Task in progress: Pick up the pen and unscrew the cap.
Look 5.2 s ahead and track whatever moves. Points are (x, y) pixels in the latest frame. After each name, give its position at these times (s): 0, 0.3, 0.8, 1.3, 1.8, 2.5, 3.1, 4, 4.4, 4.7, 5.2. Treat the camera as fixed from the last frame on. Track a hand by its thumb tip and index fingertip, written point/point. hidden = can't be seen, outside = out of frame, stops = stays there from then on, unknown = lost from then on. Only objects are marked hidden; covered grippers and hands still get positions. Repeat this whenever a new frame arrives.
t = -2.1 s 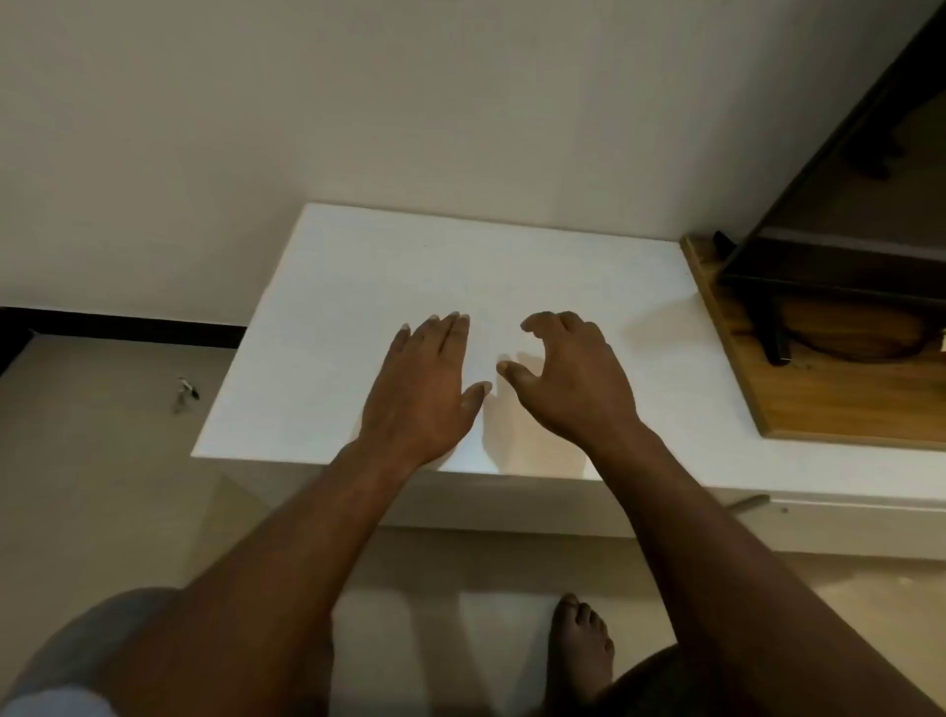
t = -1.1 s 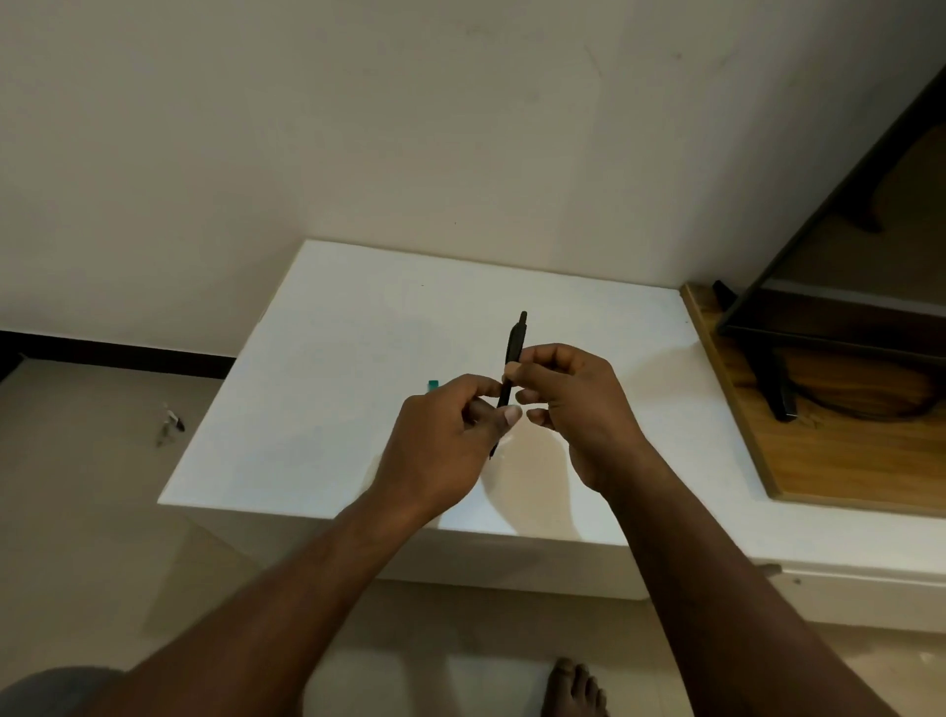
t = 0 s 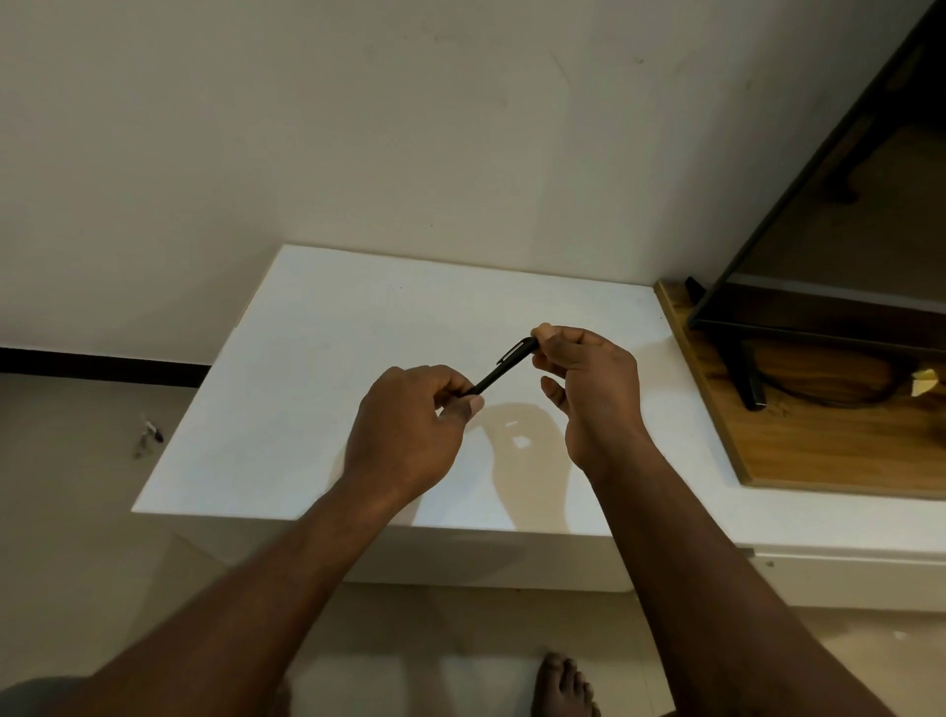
black mechanical pen: (482, 386) (478, 384) (457, 372) (457, 379) (461, 383) (464, 389) (480, 395) (472, 394) (475, 397) (458, 388) (422, 363)
small black pen cap: hidden hidden (548, 365) (537, 410) (540, 397) stops
tiny grey pen plug: hidden hidden (498, 315) (490, 324) (492, 328) (495, 334) (528, 343) hidden hidden hidden hidden
left hand: (473, 393)/(472, 398) (467, 390)/(467, 404) (446, 379)/(456, 394) (448, 380)/(454, 404) (449, 390)/(462, 401) (454, 394)/(465, 407) (469, 399)/(477, 408) (472, 395)/(472, 405) (476, 397)/(478, 410) (457, 387)/(460, 404) (423, 357)/(427, 378)
right hand: (539, 332)/(534, 335) (540, 326)/(528, 338) (556, 360)/(548, 366) (532, 392)/(557, 421) (538, 366)/(552, 394) (545, 370)/(555, 391) (537, 329)/(532, 345) (519, 343)/(519, 358) (528, 344)/(526, 361) (571, 326)/(564, 340) (536, 384)/(526, 384)

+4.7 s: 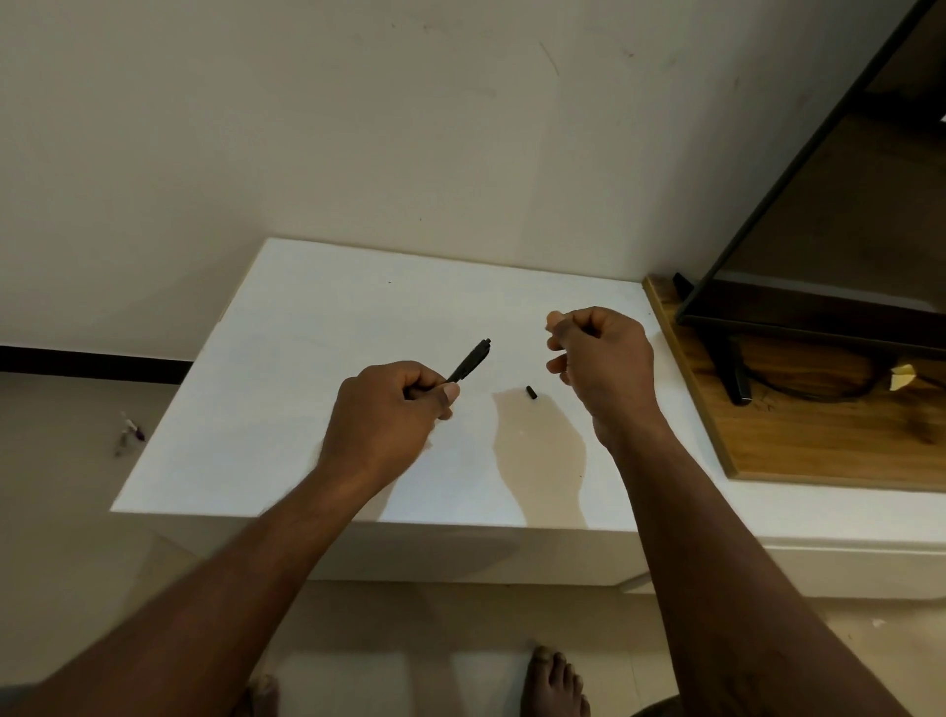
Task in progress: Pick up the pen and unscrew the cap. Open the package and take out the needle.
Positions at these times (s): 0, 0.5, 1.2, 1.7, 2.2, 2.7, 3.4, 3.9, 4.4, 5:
black mechanical pen: (448, 383) (410, 358) (419, 365) (420, 357) (439, 382) (469, 383) (472, 388) (465, 423) (465, 433) (473, 434)
left hand: (447, 382)/(449, 399) (412, 352)/(416, 373) (424, 359)/(424, 384) (422, 350)/(428, 372) (447, 367)/(446, 389) (465, 394)/(468, 399) (441, 375)/(440, 391) (425, 396)/(386, 391) (402, 416)/(379, 432) (403, 411)/(380, 436)
right hand: (561, 320)/(554, 334) (526, 379)/(516, 379) (539, 324)/(535, 336) (443, 405)/(459, 411) (472, 366)/(459, 376) (479, 344)/(478, 361) (480, 350)/(491, 324) (459, 385)/(470, 373) (458, 399)/(479, 402) (472, 383)/(489, 381)

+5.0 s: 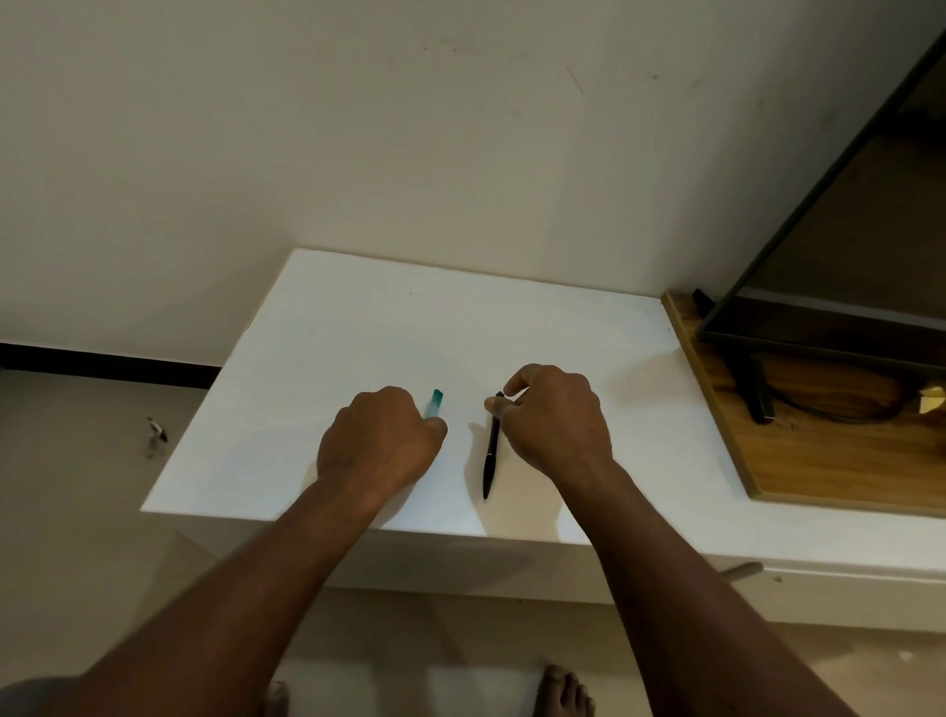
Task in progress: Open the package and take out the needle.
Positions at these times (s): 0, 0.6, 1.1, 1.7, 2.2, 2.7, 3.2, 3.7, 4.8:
translucent teal refill case: (432, 412) (478, 402) (469, 417) (465, 390) (464, 387) (458, 383) (454, 376) (472, 362) (450, 377)
small teal case cap: (438, 395) (483, 371) hidden hidden hidden hidden hidden hidden hidden
left hand: (424, 420)/(401, 445) (477, 388)/(477, 398) (471, 392)/(472, 405) (461, 374)/(459, 374) (464, 373)/(451, 368) (457, 369)/(443, 365) (446, 361)/(441, 360) (412, 412)/(398, 417) (349, 303)/(449, 355)
right hand: (492, 395)/(509, 393) (484, 351)/(483, 368) (518, 330)/(513, 352) (481, 371)/(473, 376) (481, 374)/(465, 374) (466, 377)/(450, 376) (454, 385)/(451, 371) (472, 374)/(466, 365) (468, 380)/(461, 354)

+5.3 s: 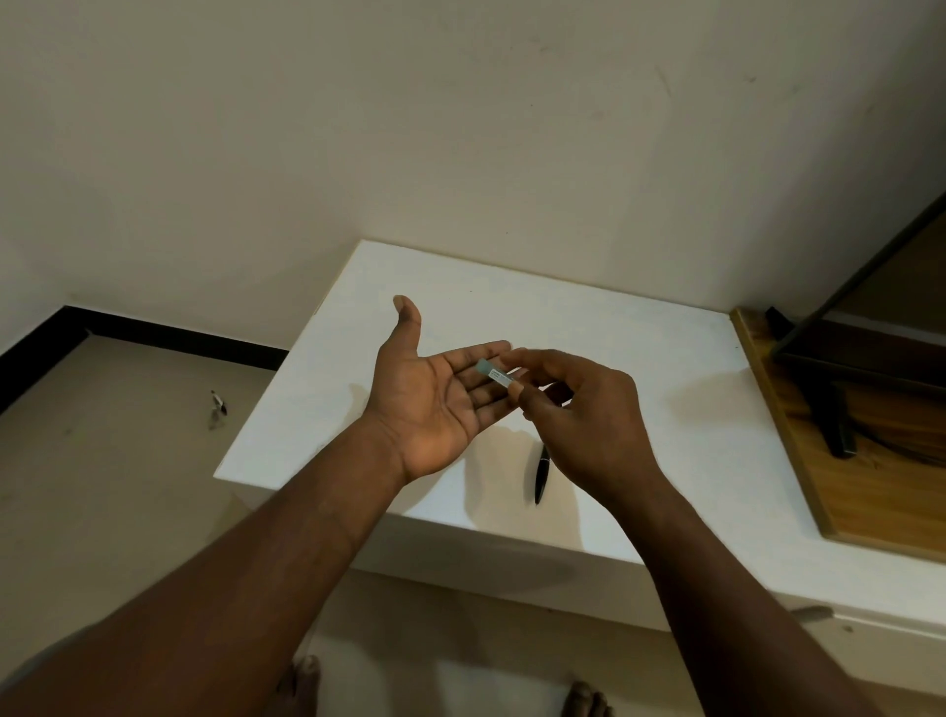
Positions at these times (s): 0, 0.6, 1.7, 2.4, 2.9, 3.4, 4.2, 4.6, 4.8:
translucent teal refill case: (506, 381) (493, 397) (499, 395) (499, 391) (519, 369) (532, 363) (537, 361) (559, 350) (539, 356)
thin needle-like lead: hidden hidden hidden hidden hidden hidden (491, 343) (478, 320) (510, 332)
left hand: (412, 296)/(508, 352) (415, 297)/(508, 355) (418, 300)/(514, 358) (417, 299)/(516, 355) (473, 333)/(489, 358) (480, 344)/(492, 359) (461, 325)/(469, 342) (439, 309)/(452, 323) (475, 324)/(485, 333)
right hand: (516, 380)/(508, 354) (507, 394)/(492, 373) (513, 391)/(493, 366) (514, 386)/(501, 364) (539, 367)/(529, 349) (553, 361)/(545, 342) (561, 360)/(552, 340) (578, 352)/(574, 338) (556, 362)/(554, 358)

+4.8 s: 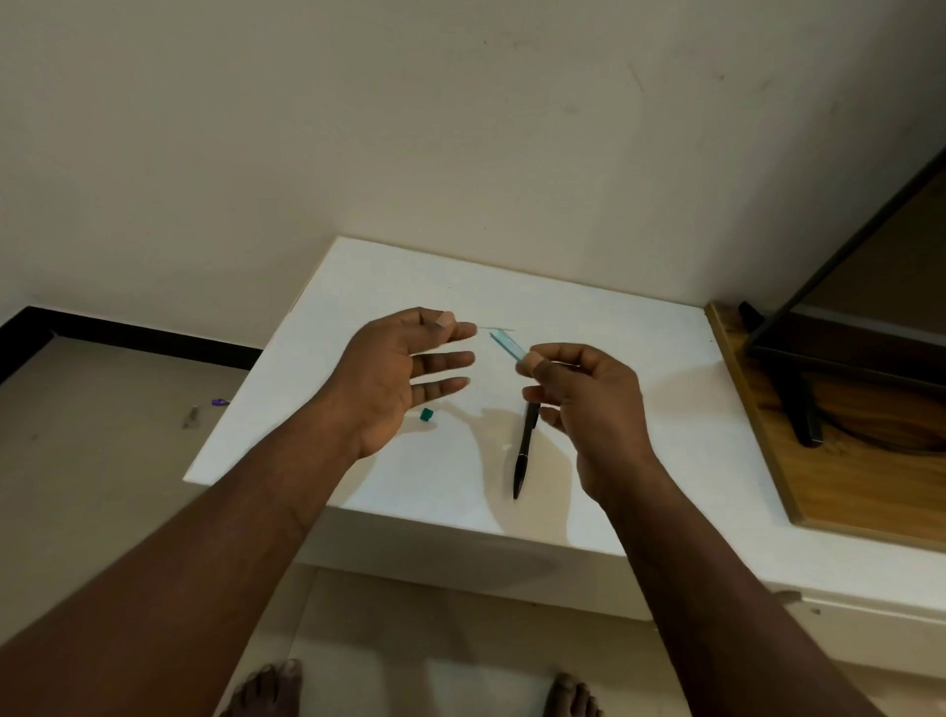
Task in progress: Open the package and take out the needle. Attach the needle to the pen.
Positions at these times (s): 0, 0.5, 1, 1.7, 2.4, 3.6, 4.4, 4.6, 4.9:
translucent teal refill case: (516, 352) (480, 371) (401, 336) (416, 346) (423, 346) (463, 340) (507, 314) stops
thin needle-like lead: (486, 328) (510, 356) (440, 317) (450, 330) (455, 335) (494, 339) (472, 345) (460, 354) (470, 372)
left hand: (450, 321)/(461, 330) (479, 341)/(492, 353) (396, 296)/(408, 309) (405, 307)/(419, 323) (411, 309)/(423, 323) (453, 313)/(461, 327) (436, 306)/(437, 320) (445, 320)/(443, 325) (458, 334)/(460, 330)
right hand: (533, 358)/(531, 354) (489, 370)/(495, 383) (434, 425)/(431, 399) (458, 429)/(442, 408) (482, 433)/(467, 410) (471, 359)/(459, 360) (513, 345)/(500, 342) stops

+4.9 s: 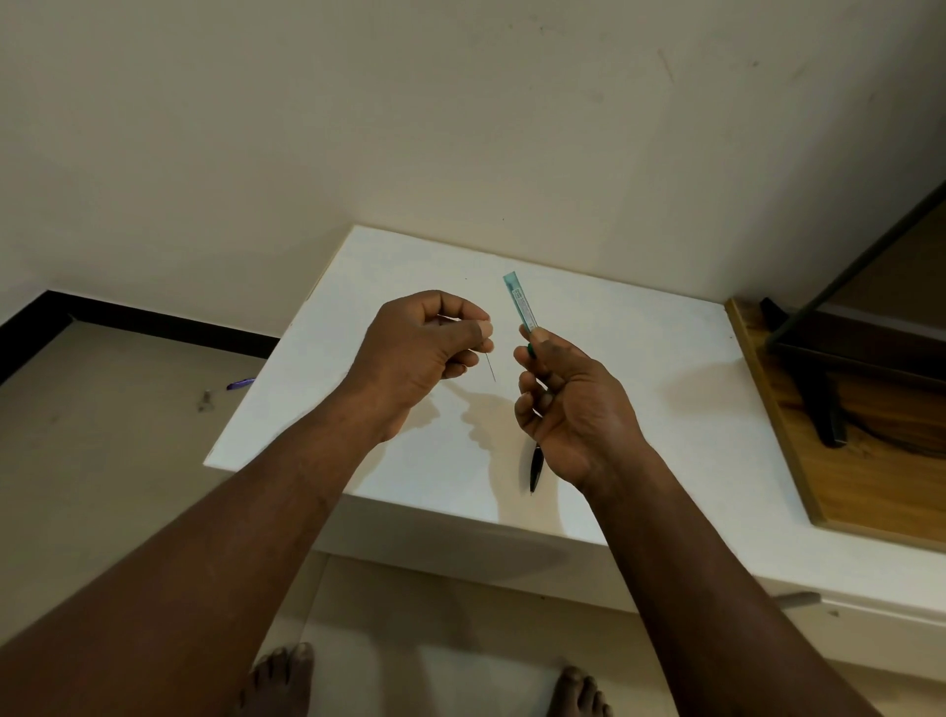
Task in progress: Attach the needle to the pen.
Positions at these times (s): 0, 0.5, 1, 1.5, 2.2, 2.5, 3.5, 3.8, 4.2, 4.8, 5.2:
translucent teal refill case: (523, 308) (485, 324) (485, 344) (487, 358) (492, 365) (492, 365) (491, 371) (491, 380) (491, 382) (490, 369) (494, 372)
small teal case cap: hidden hidden hidden hidden (513, 352) (513, 355) (510, 367) (507, 375) (503, 379) (508, 362) (508, 362)
thin needle-like lead: (489, 364) (484, 364) (480, 389) (463, 410) hidden hidden hidden hidden hidden hidden hidden
left hand: (479, 325)/(480, 320) (481, 314)/(480, 313) (481, 330)/(480, 331) (484, 359)/(486, 358) (491, 356)/(488, 350) (490, 358)/(488, 349) (489, 363)/(489, 358) (488, 369)/(491, 366) (490, 370)/(490, 366) (490, 359)/(490, 355) (490, 361)/(493, 355)
right hand: (530, 342)/(516, 337) (504, 351)/(494, 351) (498, 364)/(503, 362) (535, 348)/(538, 338) (522, 357)/(519, 346) (523, 358)/(518, 347) (527, 373)/(510, 366) (532, 377)/(510, 371) (523, 377)/(507, 372) (530, 342)/(518, 363) (517, 346)/(499, 378)

